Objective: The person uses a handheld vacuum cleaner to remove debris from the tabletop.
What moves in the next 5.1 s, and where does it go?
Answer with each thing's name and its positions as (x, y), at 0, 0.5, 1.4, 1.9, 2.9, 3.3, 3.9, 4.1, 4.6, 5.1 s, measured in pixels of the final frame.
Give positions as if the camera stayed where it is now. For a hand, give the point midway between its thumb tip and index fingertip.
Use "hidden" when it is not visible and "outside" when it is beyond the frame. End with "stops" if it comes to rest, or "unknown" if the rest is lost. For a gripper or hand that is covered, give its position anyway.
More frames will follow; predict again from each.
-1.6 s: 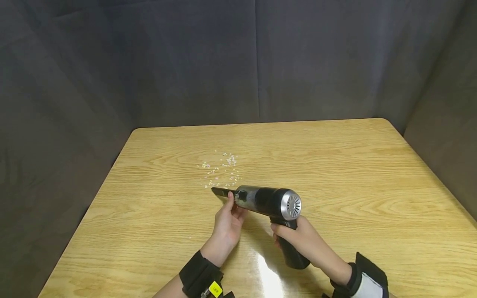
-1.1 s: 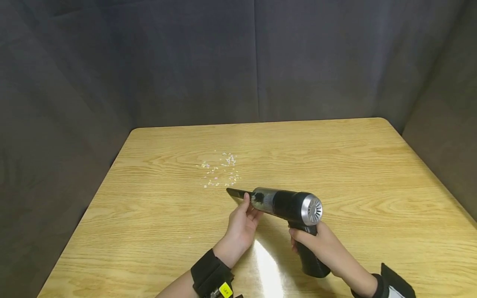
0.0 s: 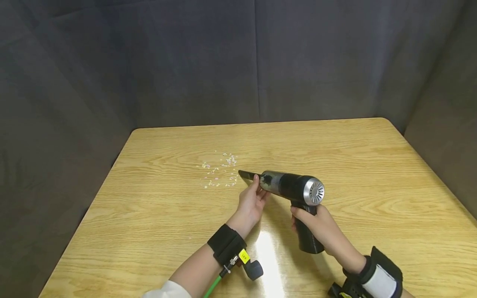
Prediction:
black and silver handheld vacuum cleaner: (292, 187) (290, 189) (286, 188) (284, 188) (275, 196) (270, 195) (260, 192) (258, 193) (251, 193) (265, 194)
left hand: (260, 175) (257, 178) (255, 176) (252, 178) (245, 184) (240, 184) (231, 182) (229, 183) (224, 184) (234, 184)
right hand: (290, 207) (289, 209) (285, 206) (284, 207) (278, 216) (272, 217) (263, 213) (262, 214) (255, 213) (267, 216)

